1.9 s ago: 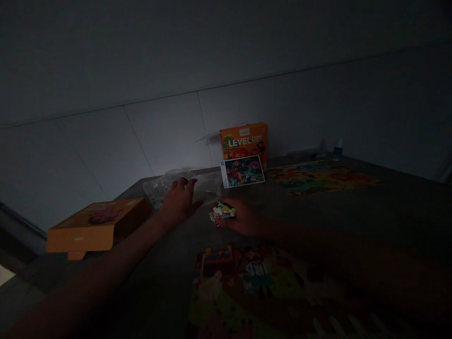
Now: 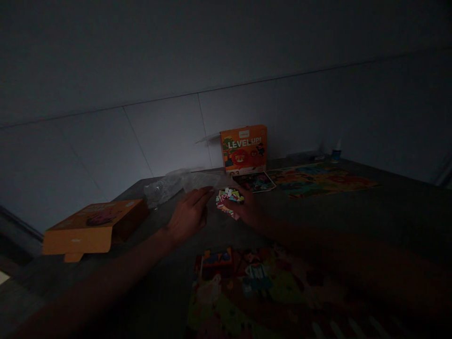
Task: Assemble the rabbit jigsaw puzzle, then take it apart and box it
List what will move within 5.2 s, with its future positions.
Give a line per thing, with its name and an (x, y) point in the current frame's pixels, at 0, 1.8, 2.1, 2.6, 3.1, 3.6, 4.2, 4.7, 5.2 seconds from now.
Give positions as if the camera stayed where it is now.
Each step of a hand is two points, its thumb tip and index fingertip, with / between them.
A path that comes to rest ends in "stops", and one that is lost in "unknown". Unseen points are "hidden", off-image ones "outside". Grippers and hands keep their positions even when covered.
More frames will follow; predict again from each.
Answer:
stack of colorful puzzle pieces: (229, 201) hidden (211, 190) (199, 198) (203, 198) stops
clear printed plastic bag: (206, 188) (246, 213) (235, 206) (212, 198) stops
farm scene jigsaw puzzle: (280, 292) (280, 292) (280, 292) (280, 292) (280, 292) (260, 292) (256, 289) stops
bunch of farm puzzle pieces: (216, 261) (216, 261) (216, 261) (216, 261) (216, 261) (208, 255) (205, 250) stops
left hand: (202, 207)/(217, 193) (227, 199)/(225, 193) (221, 194)/(220, 194) (199, 193)/(201, 194) (205, 238)/(210, 228) (204, 254)/(203, 253) (202, 263)/(197, 248) (198, 254)/(199, 250) (198, 259)/(203, 258)

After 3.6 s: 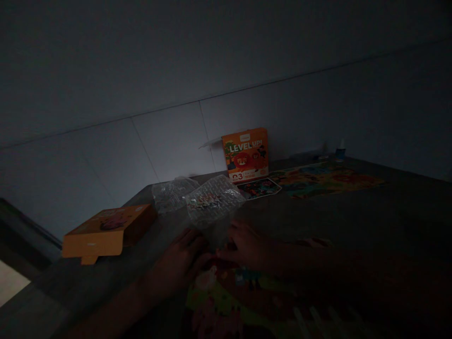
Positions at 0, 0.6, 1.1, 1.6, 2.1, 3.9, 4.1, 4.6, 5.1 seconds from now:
farm scene jigsaw puzzle: (265, 292) (261, 289) (261, 290) (261, 290) (261, 290) (248, 294) (245, 294) (240, 295) (240, 295)
bunch of farm puzzle pieces: (214, 257) (210, 252) (211, 248) (212, 250) (213, 255) (204, 252) (203, 238) (214, 255) (210, 269)
left hand: (210, 256)/(209, 255) (208, 265)/(203, 250) (204, 256)/(205, 252) (204, 260)/(209, 259) (205, 275)/(216, 277) (206, 256)/(208, 257) (203, 244)/(204, 244) (211, 262)/(207, 270) (206, 274)/(214, 273)
right hand: (217, 256)/(231, 248) (229, 251)/(227, 248) (228, 253)/(215, 241) (229, 255)/(214, 247) (227, 253)/(214, 250) (242, 278)/(239, 254) (238, 281)/(228, 249) (225, 268)/(230, 253) (251, 284)/(252, 260)

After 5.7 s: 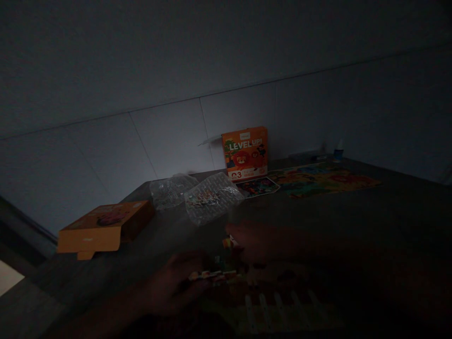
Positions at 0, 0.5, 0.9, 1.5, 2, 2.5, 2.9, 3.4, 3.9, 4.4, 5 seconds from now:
farm scene jigsaw puzzle: (237, 290) (237, 290) (237, 290) (230, 293) (222, 294) (216, 290) stops
bunch of farm puzzle pieces: (212, 275) (210, 257) (207, 253) (204, 245) (206, 245) (209, 246) (212, 248) (208, 236) (206, 232) (204, 231) (209, 236)
left hand: (206, 282)/(213, 281) (211, 267)/(209, 266) (207, 256)/(207, 263) (205, 247)/(205, 253) (207, 249)/(206, 253) (207, 253)/(208, 255) (213, 256)/(212, 256) (205, 242)/(206, 245) (205, 238)/(205, 241) (204, 235)/(203, 241) (206, 242)/(210, 238)
right hand: (237, 259)/(232, 244) (218, 266)/(224, 258) (273, 263)/(260, 239) (268, 274)/(258, 246) (245, 267)/(248, 258) (237, 249)/(235, 246) (229, 245)/(225, 243) (245, 274)/(229, 241) (228, 268)/(221, 239) (230, 266)/(226, 236) (236, 249)/(231, 244)

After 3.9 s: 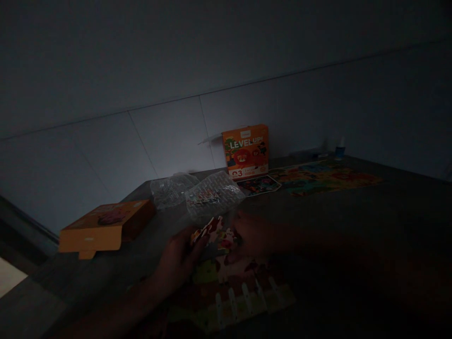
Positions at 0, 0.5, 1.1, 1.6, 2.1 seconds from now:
bunch of farm puzzle pieces: (207, 231) (205, 229) (210, 235) (214, 242) (215, 239)
left hand: (207, 237)/(207, 239) (205, 233)/(204, 239) (207, 240)/(211, 237) (209, 245)/(213, 245) (214, 249)/(216, 241)
right hand: (230, 266)/(222, 238) (232, 264)/(227, 234) (238, 247)/(233, 242) (240, 255)/(242, 230) unknown

